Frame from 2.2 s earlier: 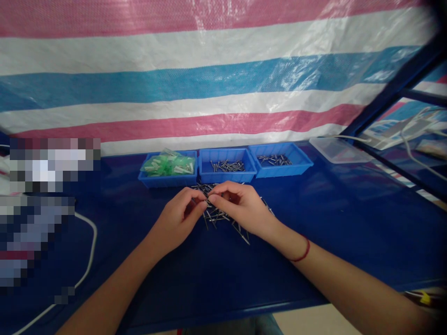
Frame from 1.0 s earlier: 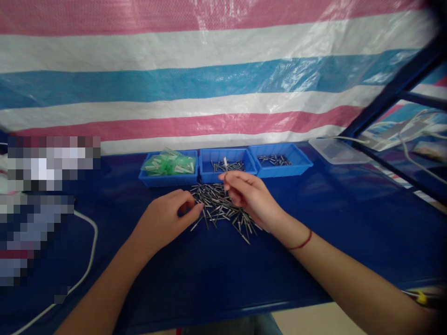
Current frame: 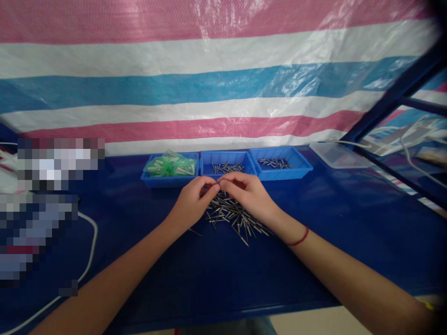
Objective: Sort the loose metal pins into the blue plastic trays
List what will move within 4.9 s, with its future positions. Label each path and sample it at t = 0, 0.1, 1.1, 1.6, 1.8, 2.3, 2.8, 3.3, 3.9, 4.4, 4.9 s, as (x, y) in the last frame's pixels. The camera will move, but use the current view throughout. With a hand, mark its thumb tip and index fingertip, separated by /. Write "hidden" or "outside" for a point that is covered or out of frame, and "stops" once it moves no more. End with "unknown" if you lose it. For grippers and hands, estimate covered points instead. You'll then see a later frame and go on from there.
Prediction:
pile of metal pins: (229, 211) (229, 211) (229, 211) (229, 211) (229, 211) (229, 211) (229, 211) (229, 211) (229, 211) (228, 205) (224, 204)
metal pin: (193, 232) (193, 232) (193, 232) (202, 254) (208, 257) (216, 203) (218, 193) (211, 189) hidden hidden hidden
left hand: (218, 188)/(218, 190) (218, 184)/(218, 185) (216, 190)/(214, 188) (208, 270)/(193, 263) (199, 265)/(197, 269) (217, 202)/(215, 210) (223, 203)/(219, 210) (216, 195)/(215, 195) (202, 197)/(200, 186) (205, 218)/(190, 191) (219, 220)/(209, 201)
right hand: (219, 185)/(216, 186) (221, 181)/(217, 182) (222, 191)/(218, 194) (276, 150)/(263, 158) (269, 155)/(258, 164) (227, 186)/(221, 187) (222, 196)/(218, 197) (225, 194)/(221, 196) (263, 150)/(255, 159) (257, 233)/(255, 202) (242, 213)/(236, 204)

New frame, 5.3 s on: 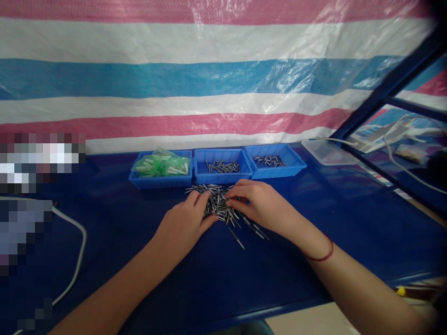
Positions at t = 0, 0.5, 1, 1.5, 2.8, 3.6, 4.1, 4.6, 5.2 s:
metal pin: hidden (222, 187) (220, 191) (218, 196) hidden hidden hidden hidden hidden
metal pin: hidden hidden hidden hidden hidden (221, 199) (219, 194) (219, 193) (223, 188)
left hand: (215, 217)/(210, 195) (220, 202)/(214, 194) (215, 197)/(213, 195) (212, 199)/(214, 196) (236, 252)/(241, 243) (218, 203)/(221, 203) (217, 198)/(215, 197) (215, 198)/(216, 195) (217, 203)/(214, 197)
right hand: (230, 202)/(225, 203) (231, 185)/(229, 182) (224, 192)/(220, 195) (219, 203)/(219, 206) (269, 152)/(269, 141) (224, 201)/(221, 208) (221, 198)/(219, 204) (221, 199)/(221, 201) (235, 189)/(237, 198)

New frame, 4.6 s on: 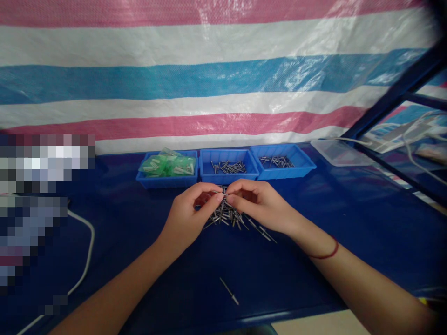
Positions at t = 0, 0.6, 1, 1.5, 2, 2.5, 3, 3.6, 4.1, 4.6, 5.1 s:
metal pin: (230, 292) (230, 292) (211, 285) (226, 226) (225, 201) (224, 203) (218, 202) hidden hidden hidden hidden
left hand: (220, 198)/(221, 195) (223, 204)/(219, 197) (211, 294)/(195, 288) (214, 236)/(213, 245) (223, 207)/(217, 217) (226, 211)/(213, 223) (221, 208)/(213, 209) (235, 216)/(236, 215) (259, 238)/(257, 234) (228, 200)/(229, 199) (227, 197)/(229, 196)
right hand: (227, 199)/(226, 201) (241, 190)/(244, 199) (282, 148)/(286, 141) (238, 187)/(234, 192) (224, 205)/(218, 201) (222, 207)/(221, 205) (224, 201)/(220, 201) (288, 143)/(273, 154) (256, 165)/(251, 175) (235, 178)/(232, 191) (228, 194)/(227, 193)

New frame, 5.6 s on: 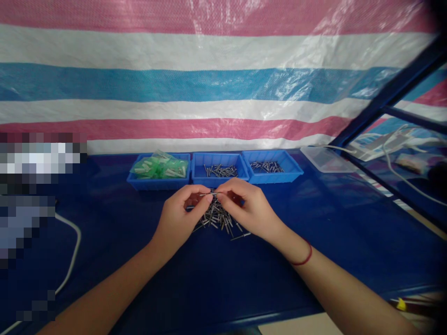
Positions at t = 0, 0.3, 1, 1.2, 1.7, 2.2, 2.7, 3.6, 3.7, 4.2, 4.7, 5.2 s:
metal pin: (211, 193) (251, 156) hidden hidden hidden hidden hidden hidden hidden hidden hidden hidden
metal pin: (241, 236) (241, 236) (218, 206) (212, 198) (212, 198) (212, 195) (216, 194) hidden hidden hidden hidden hidden
left hand: (211, 199)/(209, 193) (222, 213)/(226, 199) (221, 213)/(222, 216) (208, 201)/(210, 203) (209, 199)/(209, 194) (208, 199)/(209, 197) (212, 201)/(215, 200) (215, 216)/(216, 207) (214, 216)/(214, 209) (209, 197)/(203, 201) (212, 202)/(212, 200) (210, 201)/(207, 200)
right hand: (219, 198)/(214, 200) (249, 164)/(243, 168) (233, 180)/(234, 193) (220, 195)/(223, 206) (215, 207)/(215, 216) (216, 202)/(214, 205) (223, 194)/(233, 208) (244, 171)/(241, 178) (241, 173)/(239, 180) (218, 199)/(215, 196) (217, 198)/(213, 197) (217, 202)/(210, 203)

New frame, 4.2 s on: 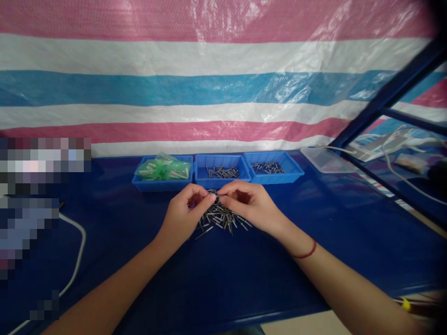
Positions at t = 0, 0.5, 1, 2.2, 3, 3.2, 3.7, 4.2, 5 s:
left hand: (212, 197)/(207, 201) (216, 202)/(216, 201) (214, 202)/(211, 201) (221, 214)/(223, 212) (220, 222)/(223, 222) (218, 221)/(220, 221) (212, 200)/(216, 203) (214, 202)/(219, 204) (214, 203)/(214, 203)
right hand: (222, 200)/(219, 196) (221, 198)/(217, 197) (220, 202)/(214, 204) (237, 182)/(231, 188) (231, 189)/(227, 196) (229, 191)/(225, 197) (222, 200)/(218, 199) (218, 203)/(217, 200) (221, 200)/(218, 199)

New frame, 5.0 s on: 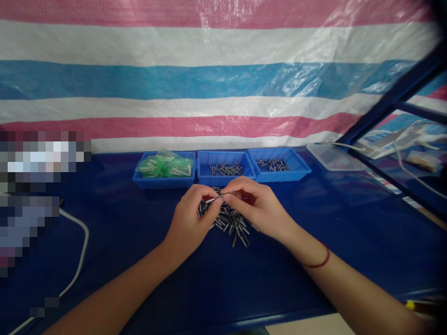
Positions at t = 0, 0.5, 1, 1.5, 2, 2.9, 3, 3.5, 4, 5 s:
left hand: (217, 202)/(217, 202) (225, 217)/(233, 216) (230, 226)/(232, 225) (220, 201)/(225, 201) (219, 201)/(218, 197) (219, 201)/(219, 198) (218, 200)/(218, 198) (221, 202)/(223, 187) (229, 223)/(233, 219) (242, 236)/(242, 232)
right hand: (225, 199)/(222, 197) (270, 155)/(263, 156) (249, 173)/(244, 172) (227, 202)/(223, 208) (222, 208)/(218, 215) (225, 206)/(221, 211) (227, 203)/(222, 207) (247, 183)/(246, 191) (259, 165)/(262, 154) (249, 177)/(246, 171)

